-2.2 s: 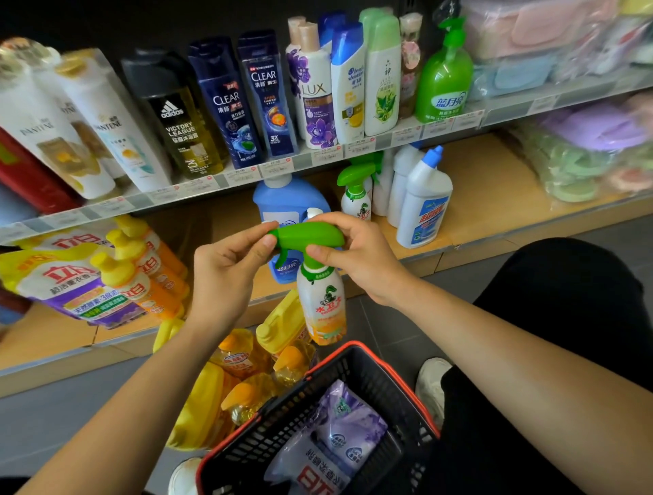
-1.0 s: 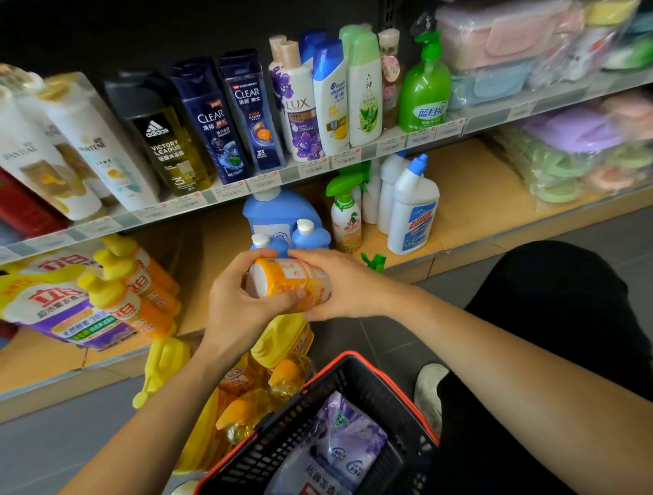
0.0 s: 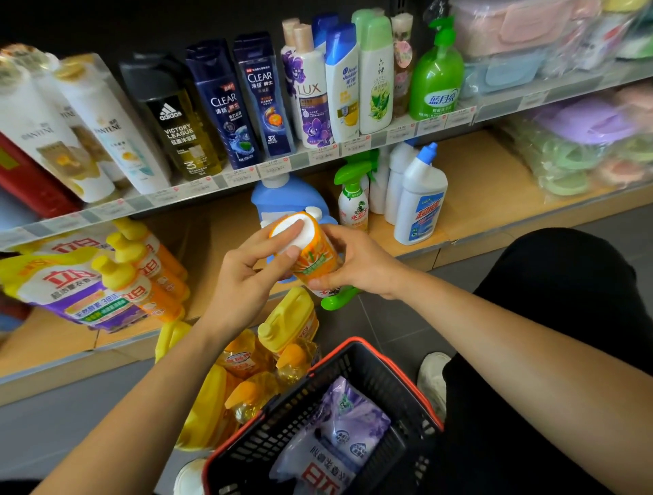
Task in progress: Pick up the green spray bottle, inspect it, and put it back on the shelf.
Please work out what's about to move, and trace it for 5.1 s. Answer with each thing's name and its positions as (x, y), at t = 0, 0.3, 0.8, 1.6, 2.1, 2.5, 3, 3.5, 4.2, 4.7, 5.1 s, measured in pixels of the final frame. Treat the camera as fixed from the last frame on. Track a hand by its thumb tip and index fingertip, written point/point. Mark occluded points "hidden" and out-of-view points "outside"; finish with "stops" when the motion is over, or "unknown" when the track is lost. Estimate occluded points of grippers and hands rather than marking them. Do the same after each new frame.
white and orange spray bottle with green trigger: (316, 260) (313, 258) (306, 262) (316, 251) (291, 260) (301, 248) (303, 249) (293, 264) (325, 256) (315, 325) (362, 285)
left hand: (293, 252)/(296, 221) (293, 257)/(293, 233) (283, 247)/(273, 244) (308, 282)/(296, 252) (277, 264)/(294, 254) (282, 257)/(291, 239) (288, 260)/(282, 237) (290, 272)/(281, 236) (296, 325)/(302, 314) (318, 273)/(320, 289) (341, 267)/(343, 275)
right hand: (308, 281)/(306, 236) (302, 279)/(306, 229) (296, 284)/(300, 231) (317, 234)/(313, 226) (307, 255)/(303, 222) (314, 247)/(306, 216) (312, 244)/(307, 224) (311, 242)/(299, 246) (331, 221)/(324, 230) (348, 273)/(341, 256) (349, 275)/(345, 245)

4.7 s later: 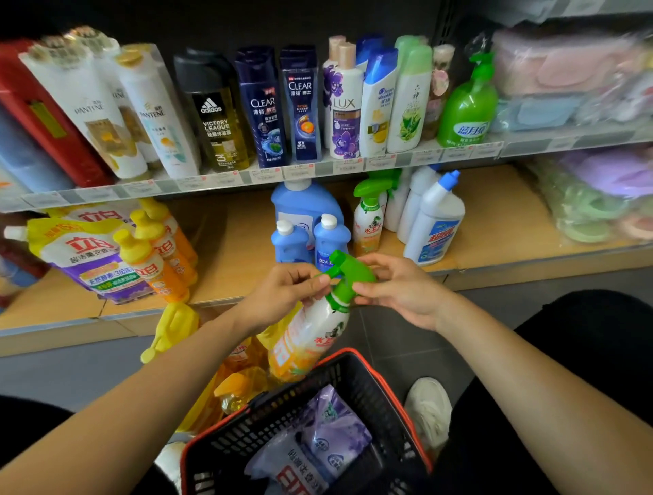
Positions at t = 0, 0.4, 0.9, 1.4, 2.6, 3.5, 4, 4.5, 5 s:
white and orange spray bottle with green trigger: (314, 329) (367, 291) (340, 319) (334, 317) (302, 360) stops
white and orange spray bottle with green trigger: (367, 220) (367, 220) (367, 220) (367, 220) (348, 304) (294, 332) (300, 314) (300, 308) (290, 292)
left hand: (325, 279)/(324, 295) (349, 277)/(349, 285) (347, 305)/(337, 321) (335, 306)/(330, 301) (317, 265)/(319, 241) (295, 286)/(298, 262) (306, 286)/(302, 255) (286, 259)/(281, 233) (268, 248)/(263, 225)
right hand: (354, 284)/(349, 266) (354, 286)/(355, 257) (381, 224)/(396, 207) (379, 212)/(375, 201) (347, 259)/(349, 241) (328, 278)/(333, 261) (337, 262)/(334, 251) (325, 286)/(335, 229) (293, 335)/(297, 285)

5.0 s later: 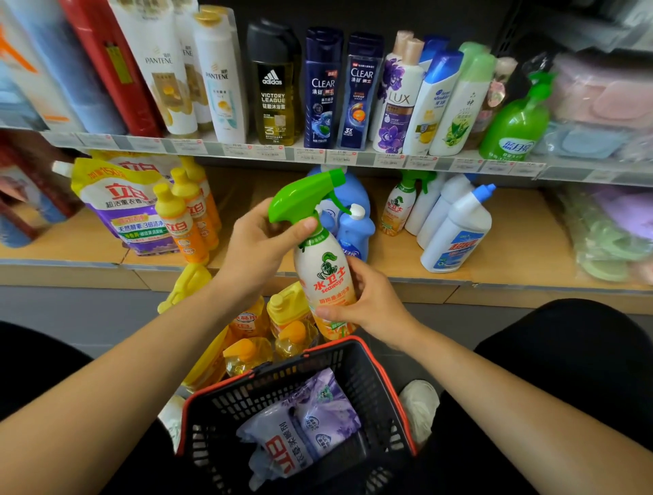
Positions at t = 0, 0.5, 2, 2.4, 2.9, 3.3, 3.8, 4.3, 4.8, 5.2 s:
white and orange spray bottle with green trigger: (322, 267) (322, 296) (351, 250) (329, 254) (334, 283) (332, 286) (343, 271) (353, 269) (376, 268) (347, 307)
left hand: (313, 220)/(309, 199) (317, 236)/(330, 222) (350, 302)/(342, 278) (335, 277)/(317, 228) (352, 278)/(345, 250) (327, 259)/(342, 249) (340, 282)/(350, 262) (319, 285)/(317, 261) (342, 330)/(346, 321) (363, 272)/(362, 282)
right hand: (317, 309)/(325, 264) (329, 329)/(305, 299) (353, 255)/(342, 247) (355, 266)/(365, 261) (331, 314)/(332, 258) (328, 316)/(330, 257) (335, 293)/(343, 252) (349, 273)/(359, 241) (384, 239)/(383, 237) (403, 274)/(383, 266)

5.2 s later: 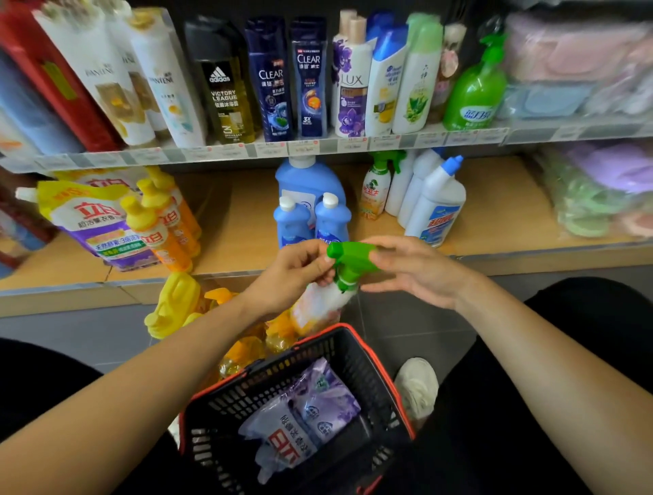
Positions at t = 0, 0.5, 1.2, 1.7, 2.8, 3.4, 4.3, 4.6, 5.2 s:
white and orange spray bottle with green trigger: (324, 296) (377, 288) (356, 283) (348, 293) stops
white and orange spray bottle with green trigger: (374, 189) (374, 189) (374, 189) (374, 189) (371, 218) (359, 246) (287, 320) (284, 334) (278, 312)
left hand: (332, 259)/(333, 270) (333, 265)/(340, 257) (322, 227)/(325, 196) (315, 218)/(313, 194) (309, 223)/(315, 196) (317, 242)/(320, 207) (299, 333)/(291, 295) (290, 332)/(300, 296) (300, 320)/(294, 288)
right hand: (369, 256)/(353, 251) (364, 258)/(362, 243) (354, 291)/(357, 277) (356, 227)/(371, 215) (368, 198)/(377, 195) (357, 214)/(361, 213) (300, 269)/(301, 244) (315, 258)/(309, 235) (326, 234)/(317, 231)

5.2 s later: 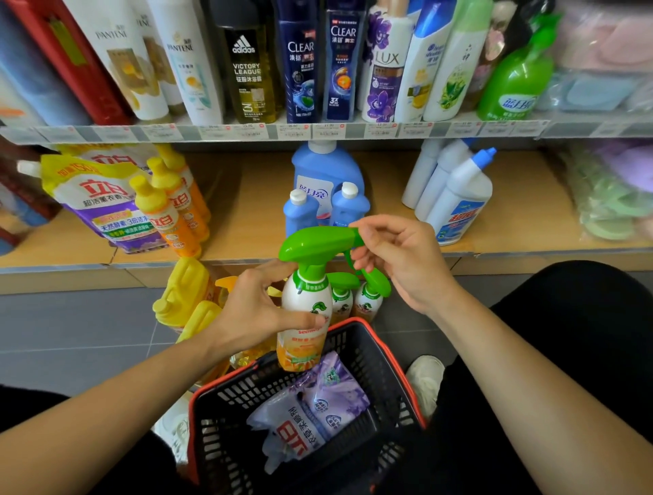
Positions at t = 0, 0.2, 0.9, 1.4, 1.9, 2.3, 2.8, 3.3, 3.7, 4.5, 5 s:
white and orange spray bottle with green trigger: (305, 309) (307, 312) (294, 260) (287, 272) (290, 259) (282, 269) (283, 256) (300, 257) (314, 262) (324, 264) (308, 278)
left hand: (326, 318)/(321, 284) (326, 314)/(326, 278) (291, 247)/(291, 233) (271, 208)/(261, 221) (266, 218)/(272, 226) (261, 203)/(277, 216) (240, 202)/(258, 219) (290, 264)/(284, 234) (305, 294)/(308, 232) (314, 263)/(322, 253) (322, 273)/(312, 266)
right hand: (360, 228)/(350, 225) (356, 236)/(352, 213) (296, 313)/(299, 261) (292, 327)/(281, 287) (287, 311)/(309, 250) (292, 302)/(286, 277) (295, 308)/(301, 255) (326, 276)/(335, 228) (340, 269)/(341, 213) (321, 291)/(327, 226) (306, 310)/(309, 245)

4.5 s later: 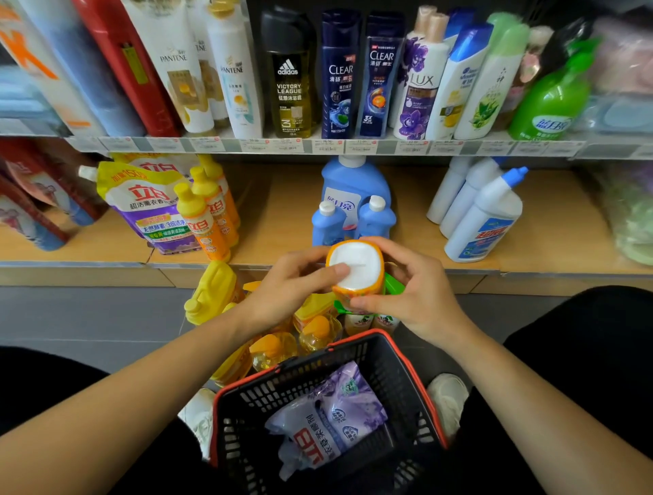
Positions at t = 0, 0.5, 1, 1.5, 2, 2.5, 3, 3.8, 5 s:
white and orange spray bottle with green trigger: (357, 322) (357, 322) (357, 322) (357, 322) (357, 322) (357, 322) (357, 322) (357, 322) (375, 280)
white and orange spray bottle with green trigger: (387, 320) (387, 320) (387, 320) (387, 320) (387, 320) (387, 320) (387, 320) (387, 320) (397, 302)
white and orange spray bottle with green trigger: (355, 274) (339, 286) (358, 289) (353, 278) (346, 261) (386, 254) (387, 264) (439, 257) (424, 207)
left hand: (346, 272)/(352, 263) (354, 281)/(342, 275) (350, 288)/(352, 253) (366, 300)/(344, 261) (341, 267)/(349, 246) (353, 277)/(360, 249) (364, 259)/(366, 260) (370, 276)/(371, 271) (363, 272)/(359, 257)
right hand: (352, 299)/(360, 237) (335, 317)/(341, 254) (361, 267)/(374, 225) (401, 232)/(393, 224) (371, 260)/(371, 237) (385, 249)/(373, 240) (431, 237)/(393, 243) (433, 218)/(442, 201) (394, 293)/(398, 276)

